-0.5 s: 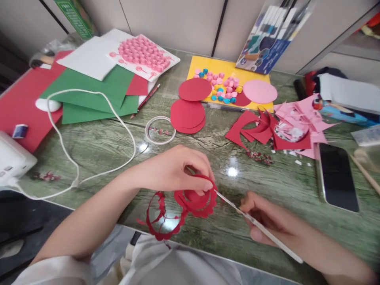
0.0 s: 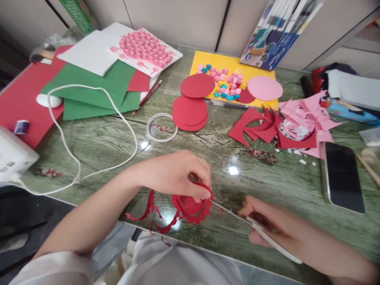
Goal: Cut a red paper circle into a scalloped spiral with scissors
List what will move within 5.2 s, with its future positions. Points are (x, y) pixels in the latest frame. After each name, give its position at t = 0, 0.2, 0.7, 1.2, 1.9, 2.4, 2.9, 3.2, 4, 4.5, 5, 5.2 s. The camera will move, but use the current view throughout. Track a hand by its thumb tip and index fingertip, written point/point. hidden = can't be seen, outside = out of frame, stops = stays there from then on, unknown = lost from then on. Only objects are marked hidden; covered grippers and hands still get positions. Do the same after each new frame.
red paper spiral with scalloped edge: (192, 204) (192, 204) (204, 188) (222, 187) (223, 190) (229, 187) (224, 186) (222, 186) (222, 192) (216, 194) (203, 203) (203, 201)
white-handled scissors: (252, 223) (252, 223) (261, 214) (263, 212) (256, 210) (257, 207) (258, 207) (258, 208) (263, 213) (262, 216) (256, 222) (255, 222)
left hand: (211, 196)/(205, 201) (210, 197)/(205, 202) (220, 174)/(216, 184) (234, 168)/(235, 181) (234, 171)/(235, 182) (234, 171)/(236, 181) (231, 170)/(232, 180) (230, 170)/(231, 181) (233, 176)/(226, 189) (230, 179)/(223, 192) (219, 193)/(210, 201) (217, 190)/(205, 196)
right hand: (243, 230)/(248, 229) (245, 230)/(248, 228) (256, 217)/(255, 216) (266, 217)/(245, 209) (254, 211)/(246, 209) (256, 209)/(248, 205) (254, 209)/(248, 208) (255, 208)/(249, 209) (260, 216)/(247, 211) (258, 220)/(251, 215) (252, 230)/(249, 226) (248, 228)/(247, 224)

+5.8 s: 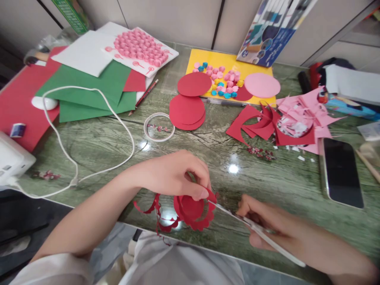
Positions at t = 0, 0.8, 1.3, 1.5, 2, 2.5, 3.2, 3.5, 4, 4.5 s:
red paper spiral with scalloped edge: (194, 207) (195, 207) (222, 190) (226, 191) (226, 192) (227, 193) (226, 195) (226, 194) (226, 193) (221, 193)
white-handled scissors: (251, 225) (253, 226) (260, 217) (264, 211) (260, 210) (261, 211) (265, 214) (266, 216) (264, 214) (263, 213)
left hand: (208, 196)/(199, 202) (209, 197)/(201, 205) (232, 174)/(221, 184) (233, 173)/(224, 185) (231, 172)/(224, 184) (234, 174)/(225, 187) (234, 174)/(225, 187) (233, 170)/(226, 186) (233, 171)/(227, 185) (232, 172)/(222, 185)

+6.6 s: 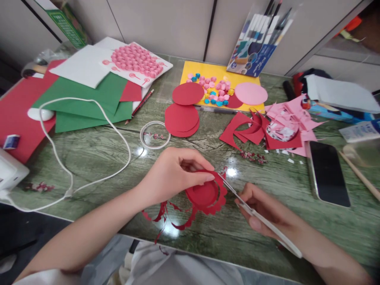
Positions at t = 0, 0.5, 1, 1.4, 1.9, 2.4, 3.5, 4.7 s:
red paper spiral with scalloped edge: (205, 193) (196, 200) (191, 208) (189, 212) (189, 211) (210, 195) (219, 194) (220, 198)
white-handled scissors: (254, 213) (252, 219) (251, 224) (251, 227) (250, 228) hidden (249, 211) (254, 214)
left hand: (216, 178)/(212, 174) (211, 185)/(214, 183) (208, 196)/(212, 197) (207, 201)/(213, 203) (206, 201)/(212, 203) (220, 182)/(212, 175) (222, 176)/(212, 176) (223, 178)/(215, 178)
right hand: (249, 217)/(244, 213) (250, 224)/(247, 222) (245, 233)/(249, 231) (244, 237)/(251, 233) (243, 236)/(249, 232) unknown

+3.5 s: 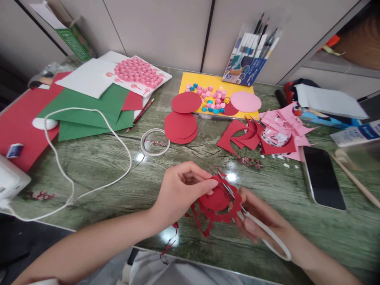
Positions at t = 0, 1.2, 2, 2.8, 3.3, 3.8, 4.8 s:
red paper spiral with scalloped edge: (217, 199) (218, 203) (214, 203) (205, 205) (196, 210) (189, 218) (186, 220)
white-handled scissors: (247, 215) (251, 219) (251, 219) (253, 221) (253, 226) (250, 233) (250, 239)
left hand: (220, 182)/(210, 182) (221, 183)/(213, 183) (220, 184)/(214, 184) (217, 190)/(208, 183) (210, 192)/(209, 192) (204, 207)/(207, 208) (199, 212)/(207, 215)
right hand: (243, 220)/(241, 221) (249, 223)/(242, 219) (248, 222)/(244, 219) (252, 228)/(247, 225) (252, 233)/(247, 231) (241, 237)/(250, 242) (246, 245)/(254, 246)

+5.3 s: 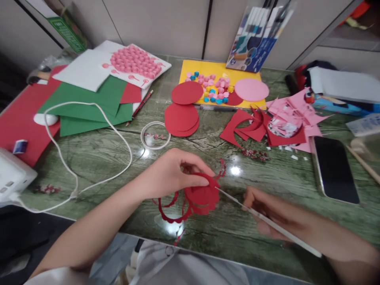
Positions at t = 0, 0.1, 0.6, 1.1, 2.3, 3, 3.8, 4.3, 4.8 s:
red paper spiral with scalloped edge: (201, 195) (206, 192) (217, 187) (221, 191) (218, 183) (217, 186) (217, 184) (225, 186) (224, 184)
white-handled scissors: (261, 217) (264, 213) (260, 208) (251, 205) (255, 203) (253, 206) (251, 204) (255, 201) (254, 204)
left hand: (211, 183)/(214, 179) (214, 180)/(215, 173) (222, 176)/(211, 170) (226, 177)/(207, 174) (217, 169)/(202, 171) (218, 175)/(210, 169) (218, 171)/(210, 170) (218, 185)/(216, 172) (218, 170)/(211, 169)

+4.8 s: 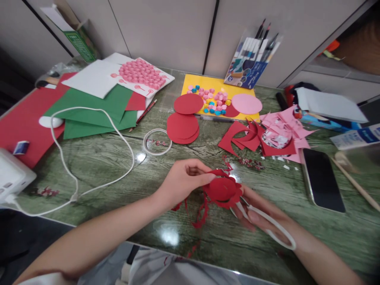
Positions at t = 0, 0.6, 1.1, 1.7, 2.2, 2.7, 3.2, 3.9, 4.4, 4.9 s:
red paper spiral with scalloped edge: (223, 190) (222, 192) (222, 191) (224, 192) (217, 193) (211, 195) (207, 190) (209, 193) (206, 196) (200, 209)
white-handled scissors: (251, 209) (255, 212) (252, 211) (254, 209) (256, 211) (258, 213) (258, 212) (258, 213) (259, 216) (257, 225)
left hand: (217, 177)/(211, 176) (217, 179)/(212, 175) (218, 179)/(213, 173) (218, 180)/(219, 172) (213, 180)/(220, 172) (212, 182)/(219, 176) (214, 170)/(218, 166) (214, 180)/(216, 174) (212, 183)/(216, 177) (208, 197)/(213, 194)
right hand: (249, 211)/(237, 205) (253, 218)/(247, 213) (248, 216)/(246, 215) (250, 213)/(247, 213) (253, 213)/(248, 214) (254, 218)/(251, 217) (252, 213)/(252, 215) (251, 213)/(248, 211) (253, 221)/(249, 217) (249, 231)/(251, 230)

